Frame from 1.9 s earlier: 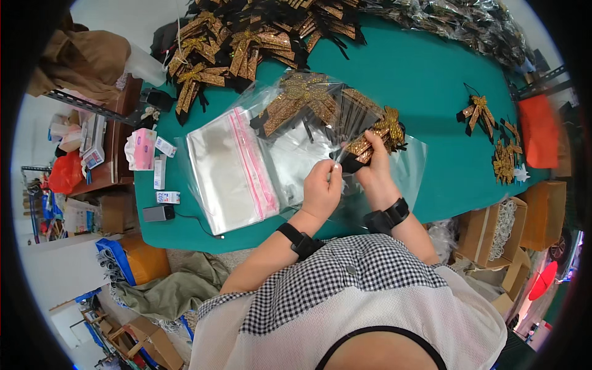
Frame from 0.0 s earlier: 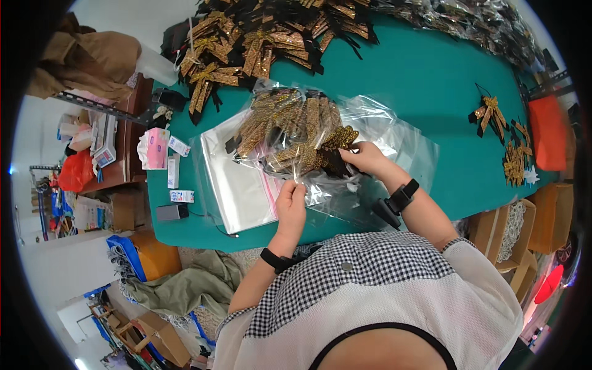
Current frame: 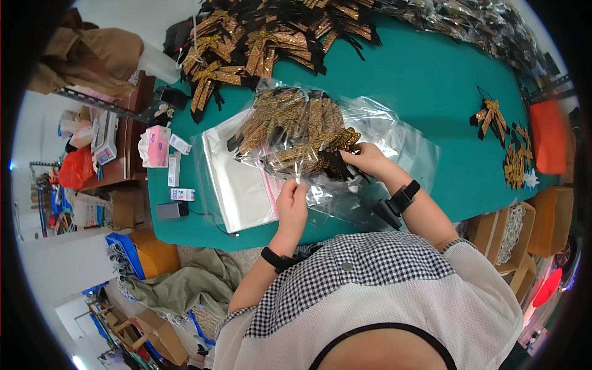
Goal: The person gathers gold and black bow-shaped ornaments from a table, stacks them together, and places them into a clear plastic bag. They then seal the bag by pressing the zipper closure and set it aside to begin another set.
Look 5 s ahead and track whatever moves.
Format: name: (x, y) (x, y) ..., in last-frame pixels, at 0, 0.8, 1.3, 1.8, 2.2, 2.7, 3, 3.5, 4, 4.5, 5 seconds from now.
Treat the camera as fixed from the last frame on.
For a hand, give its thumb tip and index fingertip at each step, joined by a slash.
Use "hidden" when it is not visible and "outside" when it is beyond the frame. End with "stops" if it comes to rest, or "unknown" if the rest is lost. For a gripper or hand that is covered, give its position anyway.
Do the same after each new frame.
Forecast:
clear plastic bag of gold bows: (293, 139) (278, 133) (286, 147) (287, 140) (293, 105) (342, 162) (347, 173) (344, 194) (346, 208) (346, 214) (345, 214)
small bunch of gold and black bows: (324, 151) (282, 129) hidden hidden hidden hidden hidden hidden hidden hidden hidden
thin pink and clear peel-off strip: hidden hidden hidden hidden hidden hidden (377, 236) (345, 250) stops
left hand: (306, 184)/(305, 188) (320, 186)/(319, 183) (294, 200)/(286, 196) (270, 193)/(264, 189) (226, 140)/(226, 137) (320, 231)/(307, 225) (329, 254)/(328, 250) (335, 256)/(338, 249) (338, 257)/(337, 251) stops
right hand: (341, 154)/(348, 154) (303, 165)/(298, 167) (339, 184)/(343, 164) (354, 139)/(360, 130) (373, 60)/(377, 65) (404, 188)/(409, 178) (422, 200)/(421, 193) (346, 255)/(337, 246) (348, 255)/(342, 250) (344, 252)/(340, 244) (345, 253)/(344, 245)

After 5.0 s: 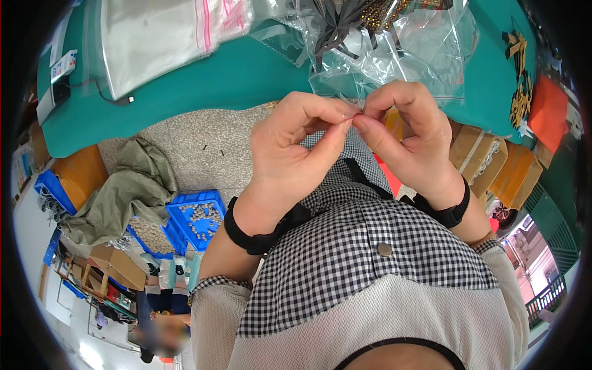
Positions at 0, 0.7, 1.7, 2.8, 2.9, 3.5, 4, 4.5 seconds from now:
clear plastic bag of gold bows: (381, 39) (381, 42) (375, 51) (384, 49) (384, 48) (379, 45) (364, 35) outside
thin pink and clear peel-off strip: (356, 115) (358, 115) (347, 117) (369, 121) (371, 122) (380, 129) hidden hidden
left hand: (341, 125)/(341, 113) (342, 127)/(345, 113) (333, 125)/(322, 101) (344, 123)/(358, 111) (345, 121)/(358, 110) (341, 115)/(349, 106) (308, 133)/(314, 120) (283, 150)/(278, 111)
right hand: (362, 122)/(367, 105) (368, 123)/(371, 112) (357, 124)/(356, 106) (379, 132)/(390, 123) (381, 132)/(391, 126) (396, 144)/(407, 147) (453, 154)/(451, 148) (467, 191)/(470, 182)

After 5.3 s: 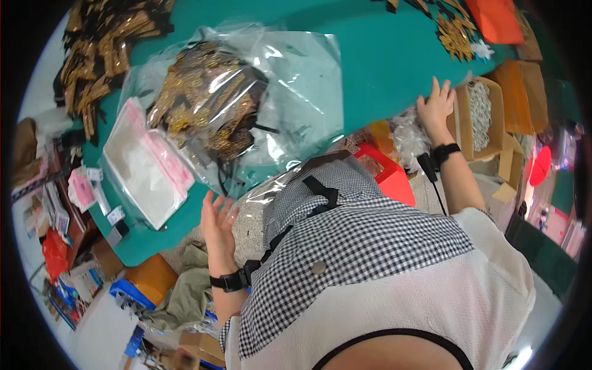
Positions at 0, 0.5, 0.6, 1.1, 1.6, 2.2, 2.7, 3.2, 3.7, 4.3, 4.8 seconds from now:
clear plastic bag of gold bows: (220, 111) (230, 109) (229, 111) (141, 52) (233, 106) (246, 116) (247, 121) (241, 121) (239, 120) (248, 103) (247, 120)
left hand: (206, 199)/(213, 191) (225, 189)/(233, 188) (222, 187)/(235, 187) (71, 148)/(75, 133) (223, 195)/(222, 192) (243, 203)/(251, 190) (221, 199)/(233, 190) (225, 209)/(225, 199) (238, 240)/(244, 231) (216, 208)/(223, 194) (234, 210)/(248, 201)
right hand: (425, 97)/(439, 89) (296, 98)/(303, 108) (297, 97)/(306, 109) outside (315, 125)/(314, 132) (339, 128)/(315, 132) (321, 111)/(311, 121) (331, 138)/(319, 139) (337, 179)/(331, 173) (314, 176)/(298, 179) (328, 189)/(315, 188)

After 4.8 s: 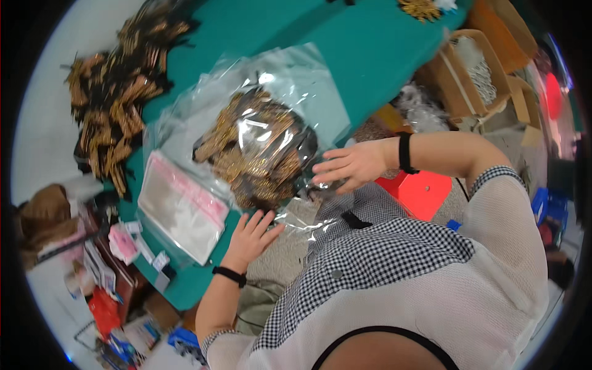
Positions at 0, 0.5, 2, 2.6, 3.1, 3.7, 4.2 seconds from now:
clear plastic bag of gold bows: (259, 150) (255, 151) (258, 143) (245, 136) (257, 135) (211, 68) outside
left hand: (272, 236)/(282, 223) (270, 230)/(275, 216) (241, 183)/(233, 178) (262, 165)/(236, 168) (236, 157)/(241, 161) (161, 120)/(182, 119) (263, 143)/(247, 137)
right hand: (353, 188)/(340, 191) (333, 165)/(319, 168) (308, 116)/(314, 121) (283, 150)/(279, 118) (288, 124)/(298, 117) (258, 62)/(248, 73) outside

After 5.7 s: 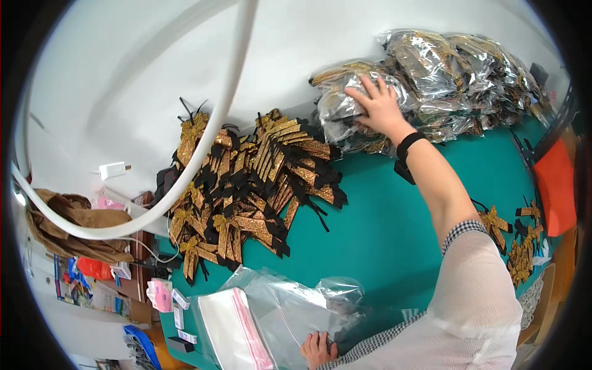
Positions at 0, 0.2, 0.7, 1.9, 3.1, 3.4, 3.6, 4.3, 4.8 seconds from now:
clear plastic bag of gold bows: (356, 100) (358, 98) (358, 99) (366, 89) stops
left hand: (333, 343)/(325, 334) (338, 344)/(327, 333) (340, 342)/(331, 331) (321, 357)/(317, 341) (305, 336)/(301, 328) (307, 337)/(303, 329) (303, 335)/(299, 330) stops
right hand: (360, 118)/(347, 89) (362, 116)/(348, 86) (356, 113)/(342, 79) (383, 304)/(380, 290) (312, 148)/(289, 111) (317, 144)/(303, 108) (317, 147)/(306, 113) (312, 140)/(303, 114) (315, 148)/(306, 115)

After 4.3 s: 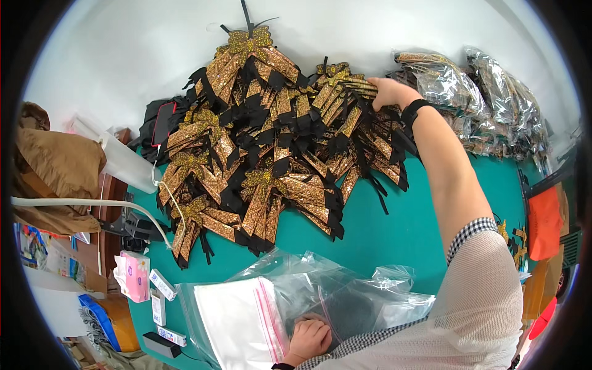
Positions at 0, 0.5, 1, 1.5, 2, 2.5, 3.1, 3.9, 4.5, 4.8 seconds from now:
thick stack of gold and black bows: (344, 95) (343, 97) (350, 85) (360, 95) (366, 211) (273, 337) (278, 354) outside outside outside
left hand: (330, 333)/(329, 329) (329, 333)/(328, 330) (331, 332)/(328, 327) (334, 331)/(330, 323) (347, 336)/(336, 309) (283, 363)/(290, 325) outside/(286, 336) outside outside outside
right hand: (376, 112)/(367, 82) (376, 122)/(371, 84) (384, 106)/(384, 74) (399, 122)/(405, 83) (395, 237)/(410, 178) (324, 341)/(329, 343) outside/(303, 367) outside outside outside

